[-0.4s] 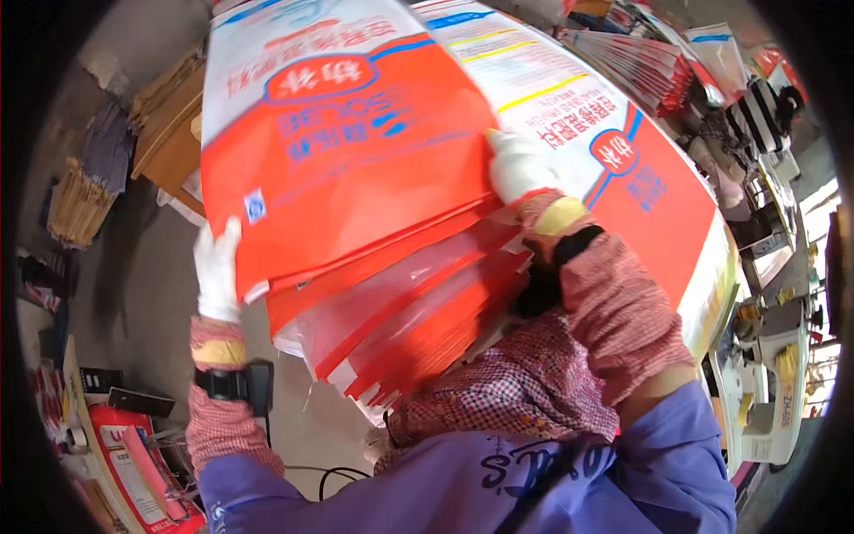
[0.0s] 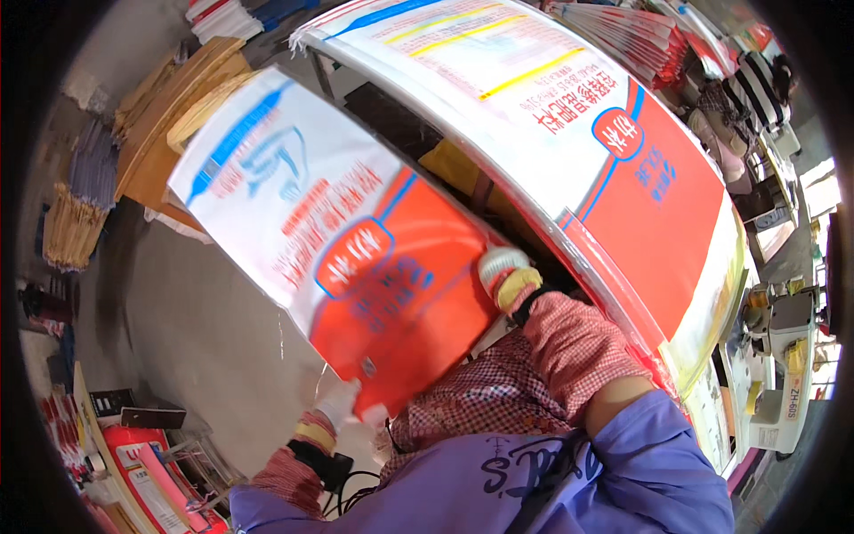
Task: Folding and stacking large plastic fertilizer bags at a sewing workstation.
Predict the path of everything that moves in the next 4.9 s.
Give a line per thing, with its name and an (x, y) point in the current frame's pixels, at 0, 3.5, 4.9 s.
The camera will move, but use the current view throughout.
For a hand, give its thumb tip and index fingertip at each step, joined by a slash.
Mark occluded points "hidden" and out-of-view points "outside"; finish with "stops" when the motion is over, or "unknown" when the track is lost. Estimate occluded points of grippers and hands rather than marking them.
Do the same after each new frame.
red and white fertilizer bag: (587, 123) (630, 176) (644, 357)
right hand: (492, 261)/(496, 263) (575, 294)/(569, 276) (664, 456)/(658, 444)

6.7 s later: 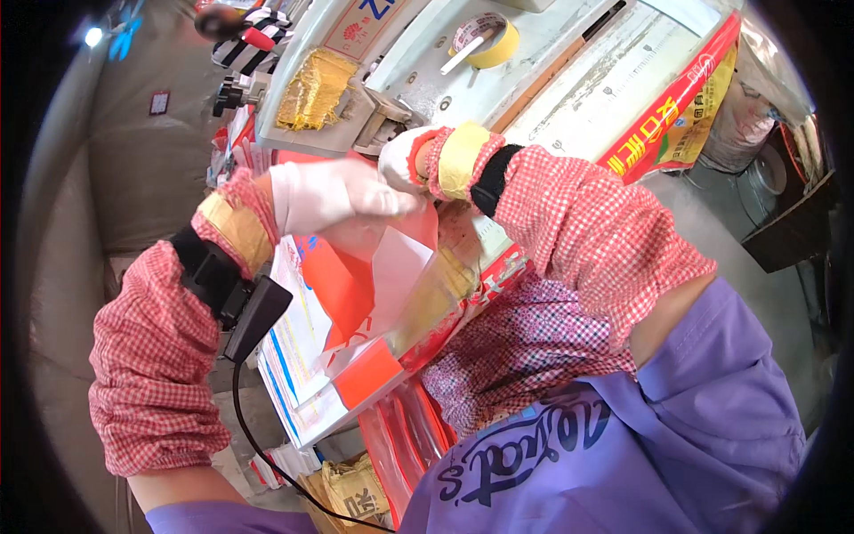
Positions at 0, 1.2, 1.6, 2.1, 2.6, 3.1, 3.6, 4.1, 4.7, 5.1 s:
red and white fertilizer bag: (367, 274) (321, 269) (342, 269) (334, 329) (332, 207) (320, 259) (336, 264) (334, 274) (356, 312) (346, 295)
left hand: (392, 222)/(398, 225) (346, 415)/(345, 405) (524, 411)/(504, 399) (320, 326)/(284, 297) (349, 383)/(384, 349) (331, 407)/(304, 379) (513, 391)/(500, 381) (325, 223)/(355, 183) (332, 301)/(318, 278) (463, 428)/(457, 424)
right hand: (405, 191)/(402, 182) (417, 216)/(420, 205) (415, 206)/(419, 197) (420, 221)/(424, 214) (426, 203)/(423, 196) (419, 215)/(423, 206) (421, 209)/(428, 198) (430, 234)/(437, 229) (460, 246)/(461, 242) (452, 227)/(453, 224)

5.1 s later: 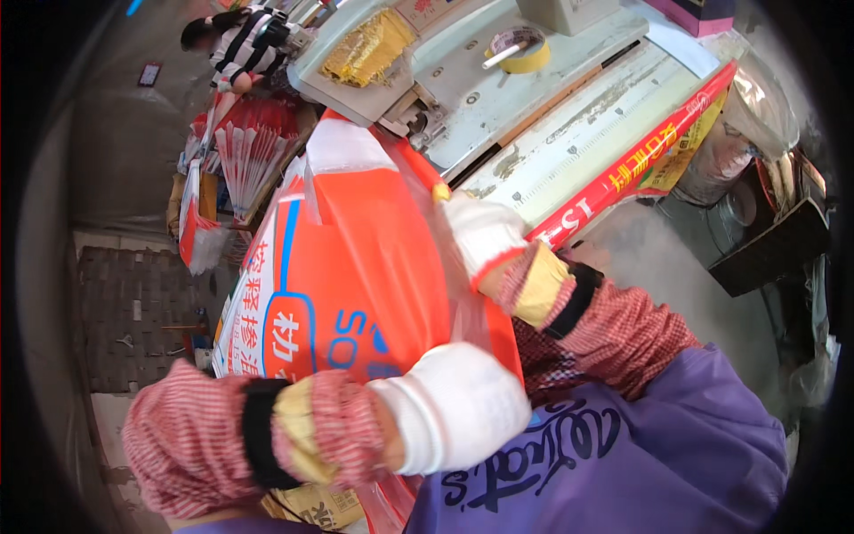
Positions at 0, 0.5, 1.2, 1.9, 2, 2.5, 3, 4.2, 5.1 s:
red and white fertilizer bag: (347, 274) (237, 191) (156, 312) (147, 358) (211, 386) (261, 392) (276, 414) (286, 469) (272, 504)
left hand: (486, 417)/(480, 413) (376, 173)/(375, 172) (217, 337)/(177, 308) (157, 349)/(136, 329) (205, 388)/(187, 371) (263, 422)/(252, 413) (277, 446)/(284, 442) (388, 493)/(397, 489) (366, 510)/(370, 501)
right hand: (455, 219)/(455, 217) (416, 208)/(400, 189) (305, 267)/(308, 253) (416, 217)/(397, 187) (389, 264)/(352, 219) (225, 223)/(221, 222) (289, 266)/(283, 245) (374, 348)/(356, 341) (339, 306)/(322, 291)

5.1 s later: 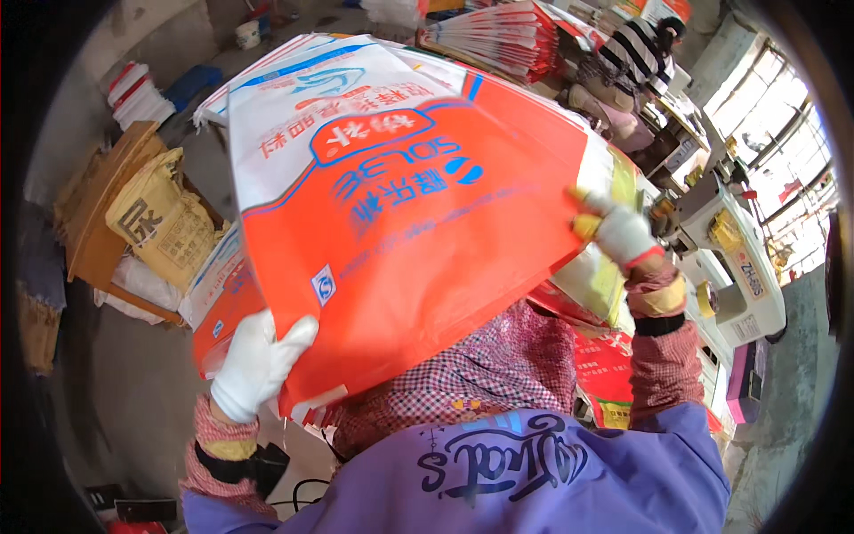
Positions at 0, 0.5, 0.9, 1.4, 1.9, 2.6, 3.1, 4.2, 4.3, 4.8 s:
red and white fertilizer bag: (387, 180) (232, 151) (218, 235) (283, 275) (303, 275) (552, 321) (552, 321) hidden hidden hidden
red and white fertilizer bag: (500, 100) (500, 100) (500, 100) (500, 100) (500, 100) (473, 140) (466, 143) (454, 172) (440, 185) (443, 179)
left hand: (308, 325)/(313, 319) (163, 211)/(173, 213) (227, 366)/(229, 376) (308, 406)/(302, 422) (312, 370)/(294, 367) (555, 252)/(558, 241) (561, 264)/(556, 249) (610, 232)/(614, 216) (624, 189)/(638, 175) (605, 160)/(637, 160)
right hand: (581, 221)/(575, 195) (420, 164)/(416, 147) (344, 219)/(349, 222) (396, 259)/(412, 260) (406, 258)/(410, 247) (553, 314)/(546, 294) (575, 237)/(567, 251) (578, 166)/(580, 159) (562, 166)/(576, 154) (556, 217)/(574, 176)

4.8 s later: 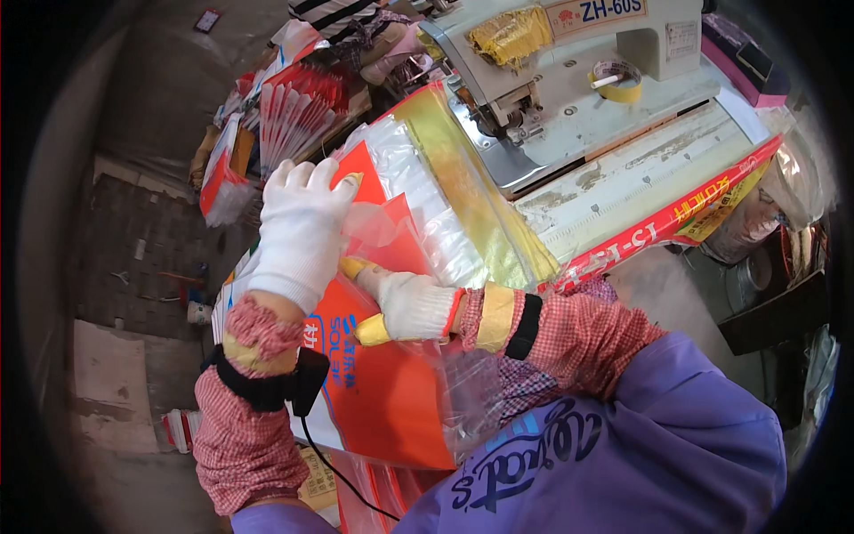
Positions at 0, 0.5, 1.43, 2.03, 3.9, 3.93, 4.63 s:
red and white fertilizer bag: (340, 340) (338, 360) (349, 289) (363, 302) (413, 231) (412, 232) (347, 212)
left hand: (340, 229)/(349, 185) (327, 228)/(330, 219) (287, 55)/(280, 60) (329, 75)/(314, 70) (415, 91)/(422, 92) (431, 101)/(439, 101) (397, 289)/(429, 278)
right hand: (363, 341)/(354, 262) (375, 344)/(368, 299) (490, 320)/(479, 320) (489, 300)/(479, 297) (490, 167)/(492, 160) (498, 168)/(499, 161) (494, 187)/(493, 180)

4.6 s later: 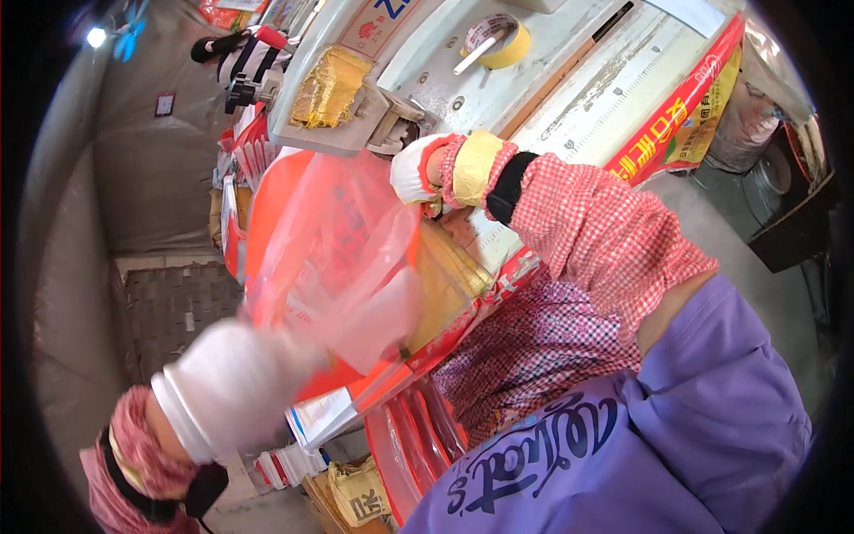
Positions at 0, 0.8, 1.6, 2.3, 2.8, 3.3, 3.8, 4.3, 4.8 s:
red and white fertilizer bag: (327, 260) (355, 295) (321, 265) (346, 252) (330, 295) (348, 292) (321, 252) (268, 231) (258, 291)
left hand: (292, 379)/(317, 361) (476, 457)/(470, 448) (379, 416)/(371, 408) (478, 392)/(459, 388) (487, 449)/(476, 444) (342, 272)/(339, 248) (450, 323)/(445, 318) (351, 233)/(349, 236) (226, 383)/(191, 374)
right hand: (430, 202)/(429, 194) (451, 305)/(445, 296) (429, 225)/(433, 218) (440, 163)/(438, 173) (538, 99)/(529, 108) (415, 228)/(420, 220) (433, 207)/(442, 199) (397, 225)/(386, 189) (331, 306)/(327, 299)

